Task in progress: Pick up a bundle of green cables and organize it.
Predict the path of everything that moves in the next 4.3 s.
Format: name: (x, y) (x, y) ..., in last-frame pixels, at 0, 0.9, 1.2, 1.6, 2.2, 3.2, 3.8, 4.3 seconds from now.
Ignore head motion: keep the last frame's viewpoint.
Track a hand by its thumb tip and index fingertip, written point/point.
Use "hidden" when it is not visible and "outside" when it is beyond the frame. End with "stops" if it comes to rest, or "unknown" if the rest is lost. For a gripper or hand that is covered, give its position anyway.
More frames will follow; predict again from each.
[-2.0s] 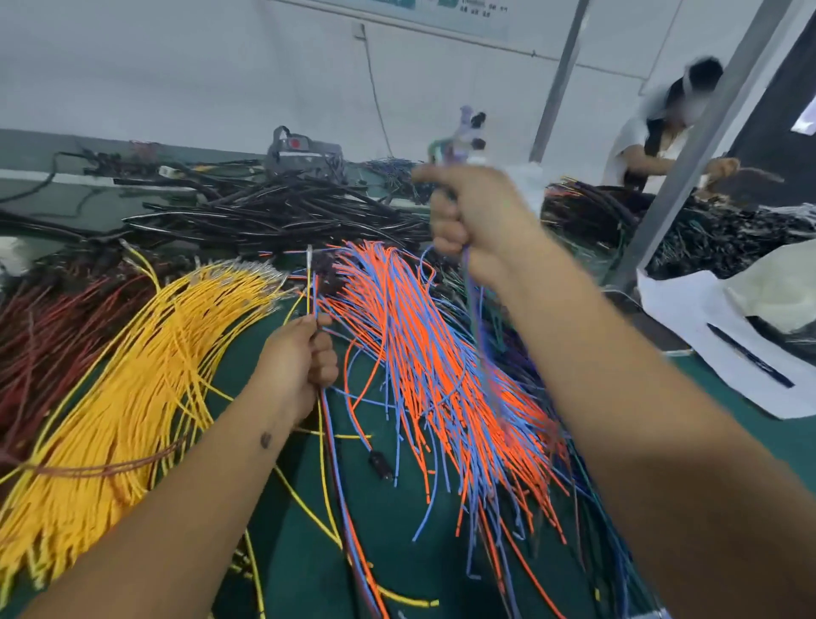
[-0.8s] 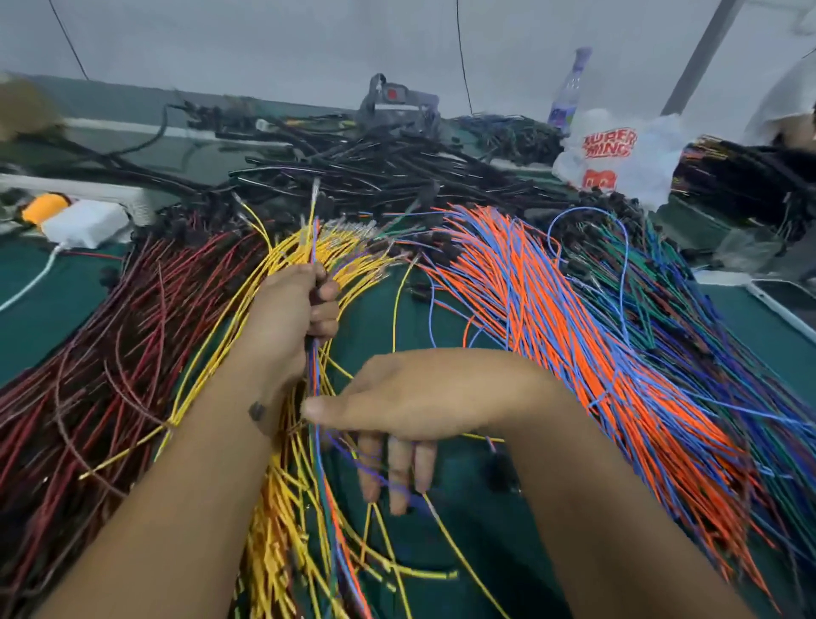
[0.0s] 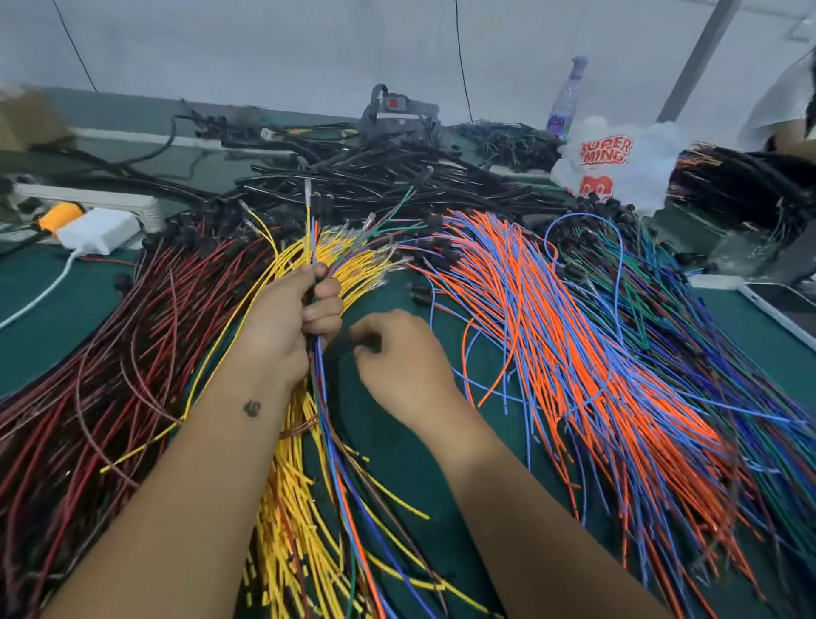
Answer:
multicolored wire bundle: (320, 402) (341, 380) (346, 382) (350, 382) (361, 380) (367, 385) (361, 385) (358, 385)
left hand: (321, 273)/(320, 274) (370, 282)/(380, 304) (364, 276)/(388, 282) (377, 288)/(402, 301) (380, 288)/(400, 299) (377, 285)/(385, 286) (375, 284)/(383, 280) (348, 276)/(363, 276)
right hand: (362, 346)/(342, 338) (385, 271)/(393, 287) (401, 268)/(392, 273) (401, 261)/(383, 267) (395, 260)/(395, 276) (383, 269)/(378, 275) (375, 276)/(381, 281) (375, 278)/(382, 274)

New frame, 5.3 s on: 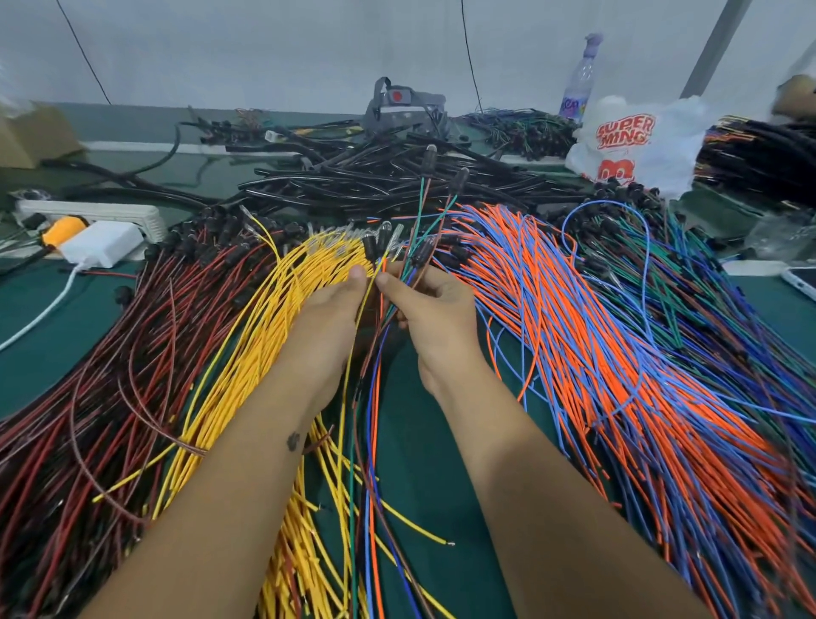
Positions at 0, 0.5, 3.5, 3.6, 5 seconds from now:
multicolored wire bundle: (369, 389) (366, 388) (517, 230) (519, 231) (563, 257)
left hand: (364, 262)/(382, 273) (374, 281)/(401, 266) unknown
right hand: (378, 277)/(383, 268) (379, 271)/(376, 265) (458, 208)/(438, 271) (461, 210)/(436, 278) (495, 223)/(459, 275)

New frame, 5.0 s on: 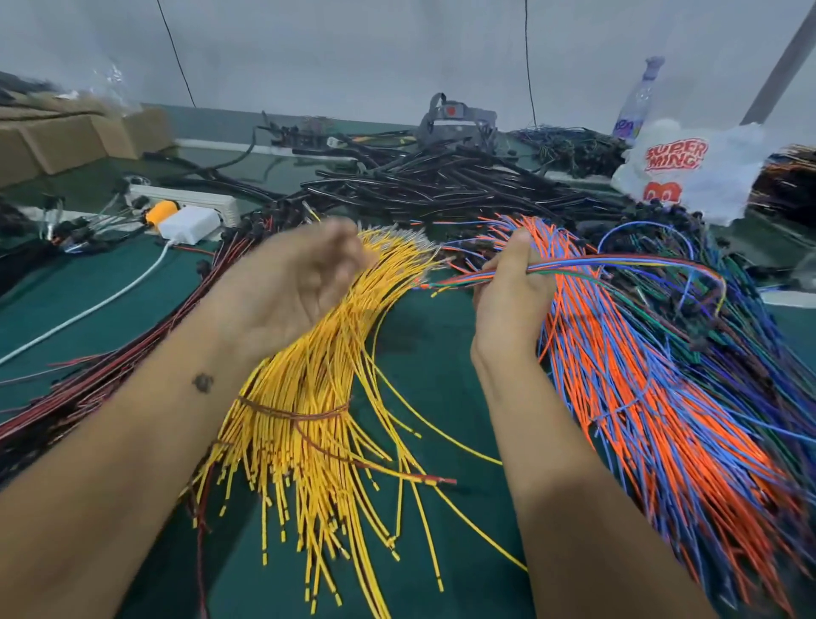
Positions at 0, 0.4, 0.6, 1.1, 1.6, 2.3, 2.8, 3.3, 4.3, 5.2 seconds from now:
multicolored wire bundle: (580, 263) (567, 268) (550, 273) (559, 286) (559, 291) (559, 290) (556, 285) (547, 296) (547, 310) (525, 311)
left hand: (361, 226)/(373, 240) (439, 274)/(440, 277) (433, 291)/(429, 280) (419, 286)/(424, 274) (406, 275)/(407, 273) (389, 274)/(383, 269) (403, 265)/(416, 264) (381, 271)/(410, 284) (392, 267)/(388, 261) (334, 234)/(372, 229)
right hand: (521, 229)/(485, 272) (498, 241)/(475, 276) (496, 241)/(471, 275) (504, 250)/(475, 281) (497, 253)/(467, 278) (495, 250)/(466, 279) (477, 244)/(458, 278) (432, 259)/(426, 280) (420, 274)/(420, 279) (389, 293)/(390, 295)

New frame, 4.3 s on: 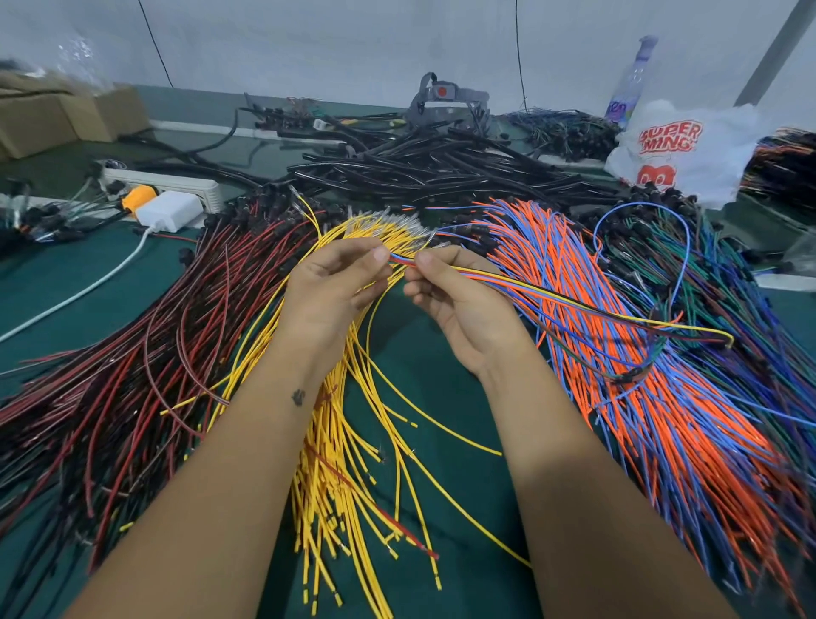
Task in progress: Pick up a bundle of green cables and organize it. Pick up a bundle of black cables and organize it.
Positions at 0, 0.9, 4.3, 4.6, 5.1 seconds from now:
multicolored wire bundle: (548, 296) (525, 297) (557, 319) (559, 310) (572, 306)
black cable sleeve: hidden hidden (459, 168) (383, 152) (278, 212)
left hand: (387, 253)/(383, 246) (325, 218)/(364, 214) (444, 163)/(422, 115) (416, 177)/(397, 159) (387, 189)/(384, 169)
right hand: (416, 260)/(416, 265) (384, 280)/(384, 282) (425, 263)/(413, 277) (424, 261)/(426, 270) (432, 256)/(430, 267)

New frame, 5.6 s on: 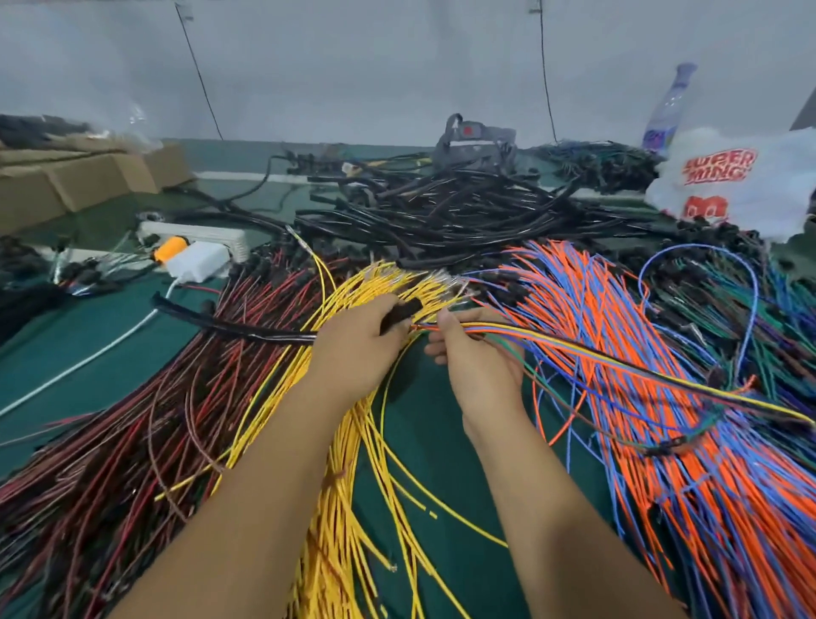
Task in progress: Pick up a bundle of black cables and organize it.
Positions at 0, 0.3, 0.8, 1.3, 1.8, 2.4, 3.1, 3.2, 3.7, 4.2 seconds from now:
multicolored wire bundle: (606, 361) (602, 362) (619, 357) (614, 368) (594, 361) (598, 367) (609, 376) (609, 376) (604, 375) (621, 373)
black cable sleeve: (283, 337) (262, 340) (300, 336) (305, 337) (303, 339) (304, 340) (293, 345) (293, 343) (297, 341) (286, 339)
left hand: (408, 314)/(404, 320) (402, 302)/(401, 297) (437, 323)/(441, 320) (431, 323)/(438, 323) (428, 323)/(433, 311) (418, 317)/(426, 315) (434, 322)/(436, 319) (432, 322)/(437, 317) (430, 323)/(438, 316) (429, 337)/(442, 319)
right hand: (440, 306)/(415, 328) (448, 310)/(443, 323) (448, 313)/(434, 323) (434, 326)/(435, 332) (439, 321)/(436, 326) (442, 326)/(437, 319) (466, 317)/(468, 311) (466, 318)/(469, 313) (455, 321)/(455, 318) (457, 328)/(456, 323)

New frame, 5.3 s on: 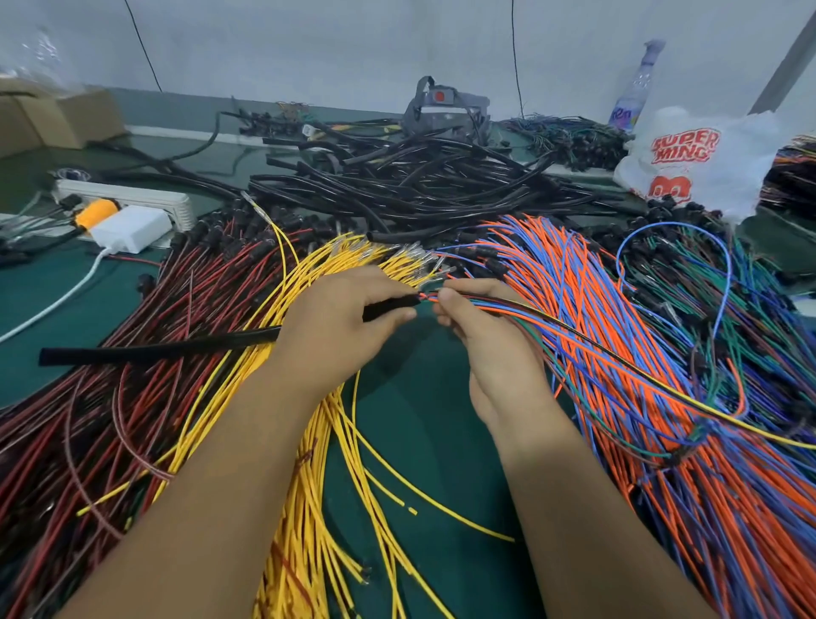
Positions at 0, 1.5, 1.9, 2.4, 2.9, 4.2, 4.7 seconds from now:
left hand: (411, 309)/(419, 289) (416, 308)/(423, 308) (408, 296)/(420, 288) (423, 317)/(425, 299) (432, 323)/(430, 317) (422, 316)/(420, 320) (418, 313)/(413, 312)
right hand: (441, 295)/(443, 290) (432, 296)/(432, 296) (461, 265)/(433, 292) (484, 264)/(444, 298) (471, 272)/(440, 305) (473, 254)/(442, 296) unknown

